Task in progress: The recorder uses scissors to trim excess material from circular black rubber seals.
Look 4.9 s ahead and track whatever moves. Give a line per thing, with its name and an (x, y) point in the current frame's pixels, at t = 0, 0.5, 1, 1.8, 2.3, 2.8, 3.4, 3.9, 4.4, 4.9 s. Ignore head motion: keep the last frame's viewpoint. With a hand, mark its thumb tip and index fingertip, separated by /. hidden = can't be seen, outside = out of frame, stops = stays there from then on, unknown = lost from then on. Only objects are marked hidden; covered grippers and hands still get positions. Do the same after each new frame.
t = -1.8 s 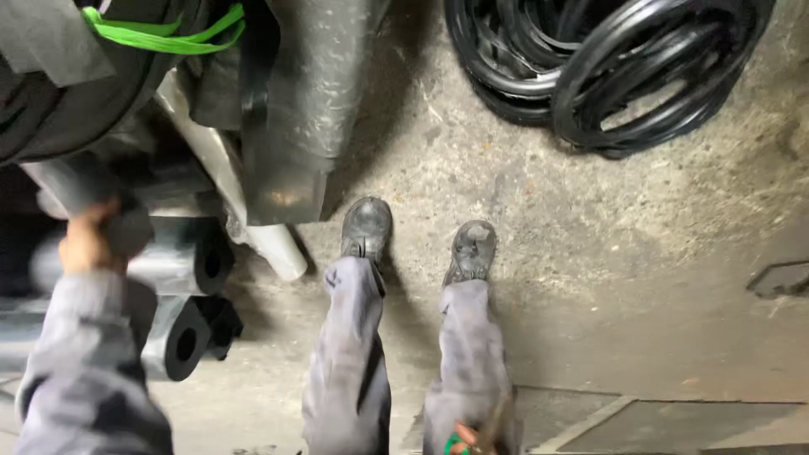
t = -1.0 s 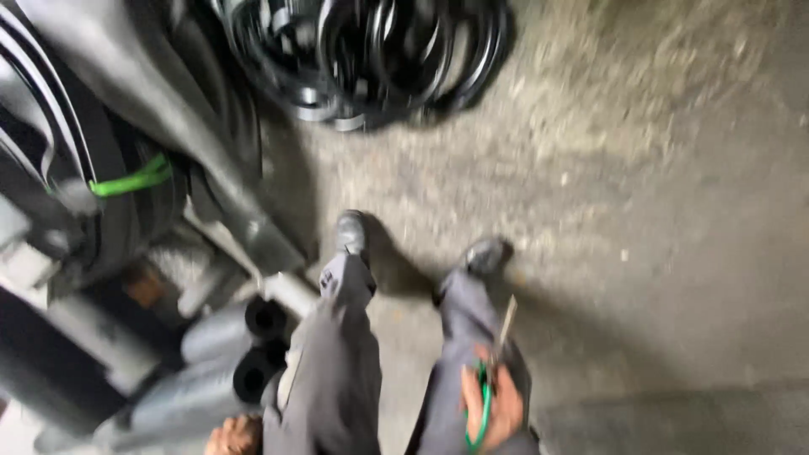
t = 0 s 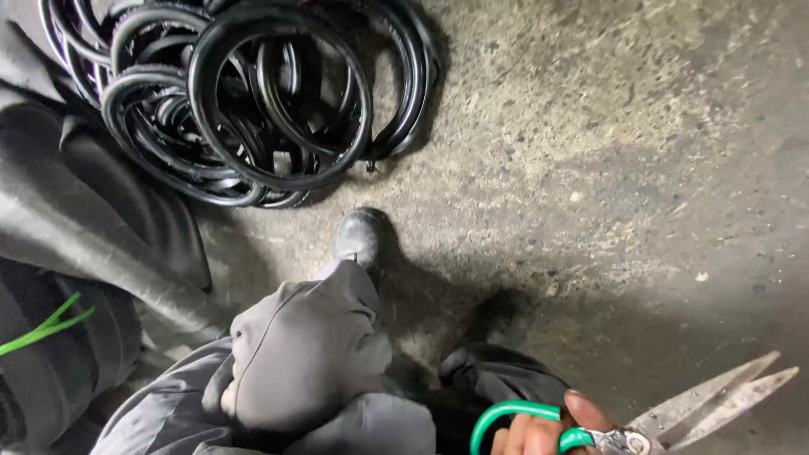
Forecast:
green-handled scissors: (628, 440) (579, 442) (734, 425) (559, 327) (578, 335) (491, 245) (517, 273) (538, 273) (492, 302) (521, 285)
black rubber ring seal: (278, 97) (278, 97) (278, 97) (403, 193) (456, 213) (458, 182) (495, 212) (511, 218) (455, 258) (438, 219)
right hand: (568, 452)/(563, 377) outside/(531, 386) (779, 447)/(753, 436) (526, 334)/(568, 302) (529, 328)/(588, 289) (468, 261)/(498, 226) (498, 287)/(528, 254) (516, 281)/(545, 247) (502, 318)/(500, 282) (487, 299)/(532, 265)

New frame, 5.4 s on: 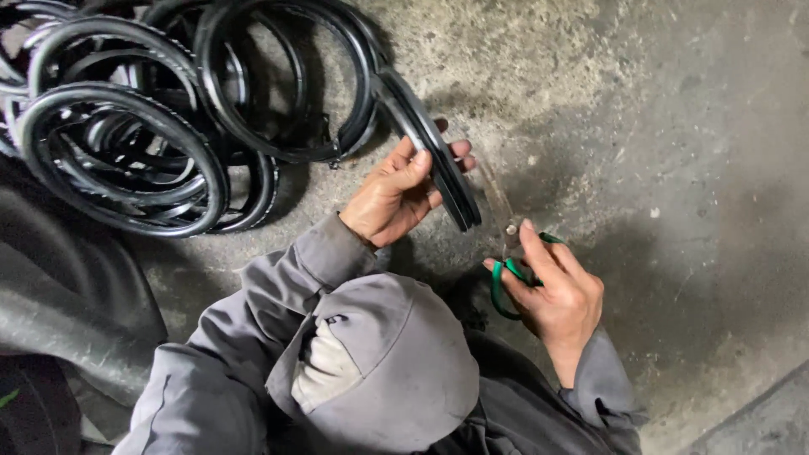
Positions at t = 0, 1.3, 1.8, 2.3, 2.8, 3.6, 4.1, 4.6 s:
green-handled scissors: (511, 231) (499, 233) (494, 227) (507, 220) (551, 209) (559, 207) (546, 218) (515, 217)
black rubber ring seal: (427, 149) (432, 157) (433, 166) (427, 169) (437, 120) (358, 72) stops
black rubber ring seal: (124, 161) (124, 161) (124, 161) (124, 161) (124, 161) (169, 151) (219, 198) (422, 226)
left hand: (423, 156)/(445, 130) (443, 182)/(469, 162) (458, 221)/(476, 206) (410, 164)/(421, 148) (450, 104)/(456, 101) (82, 155)/(35, 141) (209, 257)/(203, 219) (393, 237)/(407, 211)
right hand: (500, 263)/(529, 221) (493, 265)/(513, 226) (491, 261)/(508, 219) (486, 254)/(514, 215) (524, 237)/(556, 217) (534, 238)/(564, 215) (526, 242)/(556, 210) (509, 253)/(518, 207)

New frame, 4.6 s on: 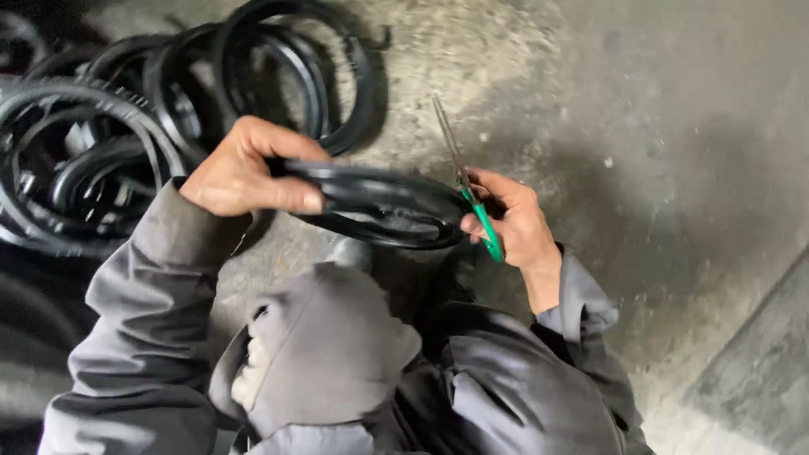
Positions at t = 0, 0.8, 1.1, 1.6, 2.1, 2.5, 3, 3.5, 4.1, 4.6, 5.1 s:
green-handled scissors: (464, 182) (522, 180) (479, 225) (465, 232) (460, 230) (460, 227) (480, 214) (469, 244) (464, 239) (465, 229) (487, 236)
black rubber ring seal: (373, 205) (421, 136) (400, 155) (391, 151) (391, 152) (393, 158) (406, 165) (398, 164) (399, 164) (408, 176) (402, 164)
left hand: (321, 207)/(334, 183) (440, 156)/(456, 139) (401, 144)/(424, 130) (388, 144)/(413, 127) (386, 144)/(411, 128) (397, 156)/(419, 141) (418, 183)/(438, 172) (407, 166)/(428, 151) (409, 171)/(429, 160) (430, 213)/(444, 214) (400, 153)/(420, 143)
right hand: (464, 218)/(465, 173) (492, 210)/(530, 174) (476, 260)/(495, 217) (466, 266)/(479, 226) (458, 263)/(473, 224) (457, 262)/(472, 221) (468, 250)/(490, 210) (467, 277)/(482, 238) (461, 272)/(477, 233) (457, 261)/(476, 223) (471, 262)/(500, 229)

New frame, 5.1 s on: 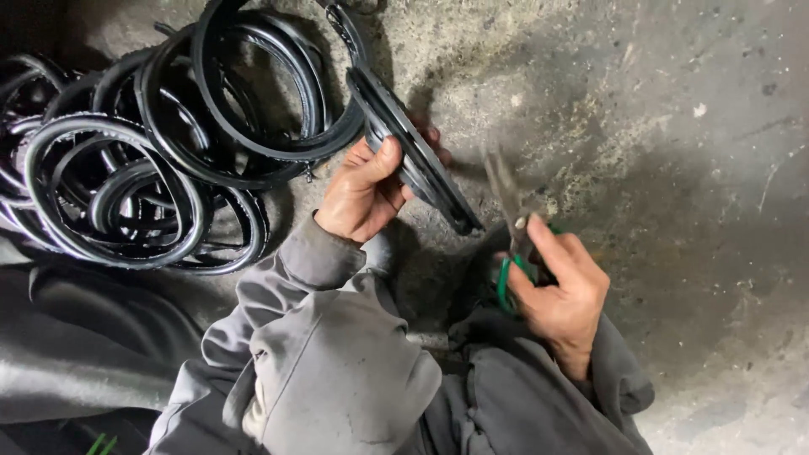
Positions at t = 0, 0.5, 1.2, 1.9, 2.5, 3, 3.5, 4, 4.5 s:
green-handled scissors: (518, 224) (489, 233) (484, 229) (492, 242) (492, 236) (503, 240) (491, 244) (490, 222) (465, 252)
black rubber ring seal: (412, 149) (408, 148) (418, 157) (418, 159) (434, 170) (428, 162) (428, 166) (450, 173) (424, 168)
left hand: (392, 147)/(418, 127) (383, 145)/(407, 123) (409, 174)/(426, 156) (403, 168)/(424, 149) (432, 202)/(445, 190) (428, 194)/(441, 178) (429, 192)/(447, 169) (461, 241)/(474, 224) (453, 213)/(453, 201)
right hand: (504, 257)/(533, 215) (490, 269)/(505, 225) (481, 266)/(497, 222) (492, 282)/(507, 235) (487, 275)/(504, 232) (503, 277)/(519, 233) (488, 284)/(504, 237) (485, 259)/(504, 219) (508, 268)/(490, 246)

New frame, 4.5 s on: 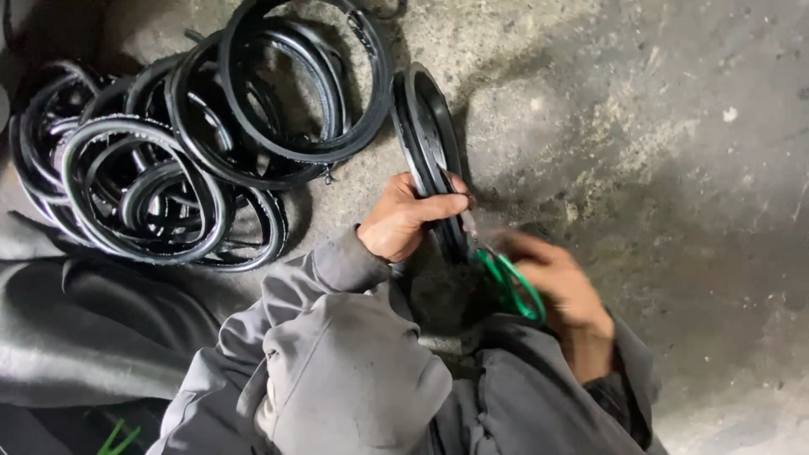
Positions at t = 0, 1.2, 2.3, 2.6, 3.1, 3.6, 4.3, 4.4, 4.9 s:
green-handled scissors: (477, 243) (492, 223) (491, 217) (491, 217) (491, 213) (496, 220) (497, 219) (498, 217) (511, 211)
black rubber ring seal: (430, 158) (403, 129) (404, 128) (408, 128) (423, 137) (419, 135) (431, 147) (433, 144) (443, 153)
left hand: (459, 202)/(460, 190) (388, 148)/(412, 127) (406, 159)/(429, 136) (413, 162)/(434, 141) (434, 182)/(442, 169) (429, 174)/(444, 145) (450, 197)/(465, 173) (452, 200)/(464, 183) (424, 169)/(439, 155)
right hand: (520, 258)/(503, 237) (498, 261)/(509, 220) (491, 255)/(501, 219) (490, 254)/(501, 217) (491, 251)/(502, 213) (493, 257)/(505, 220) (493, 255)/(507, 220) (493, 253)/(508, 218) (502, 245)/(521, 207)

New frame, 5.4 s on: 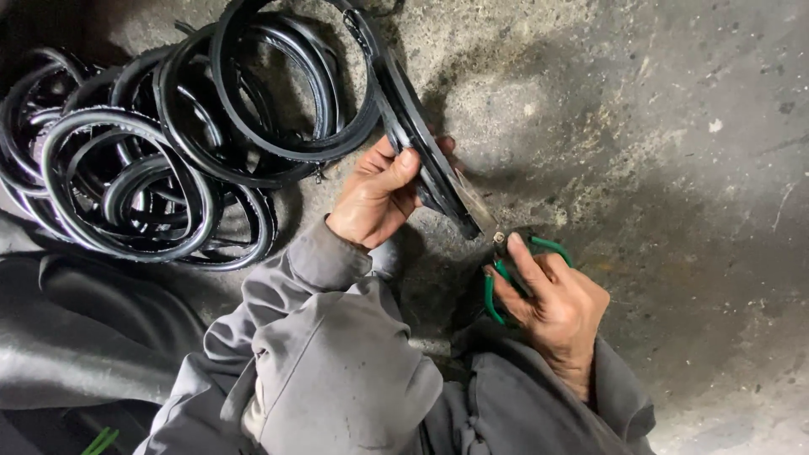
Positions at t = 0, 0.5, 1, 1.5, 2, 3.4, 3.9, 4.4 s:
green-handled scissors: (498, 238) (497, 237) (498, 236) (522, 224) (496, 239) (495, 226) (514, 225) (498, 240)
black rubber ring seal: (421, 142) (427, 147) (434, 155) (438, 159) (412, 138) (436, 161) (446, 171) (410, 131)
left hand: (407, 157)/(428, 136) (423, 174)/(440, 157) (441, 193)/(454, 179) (443, 217)/(454, 174) (414, 167)/(433, 147) (462, 233)/(473, 220) (426, 180)/(442, 163) (400, 138)/(417, 123)
right hand: (492, 272)/(511, 235) (491, 271)/(509, 234) (489, 269)/(509, 233) (511, 256)/(541, 220) (493, 271)/(512, 235) (484, 262)/(504, 226) (495, 263)/(521, 227) (493, 272)/(514, 235)

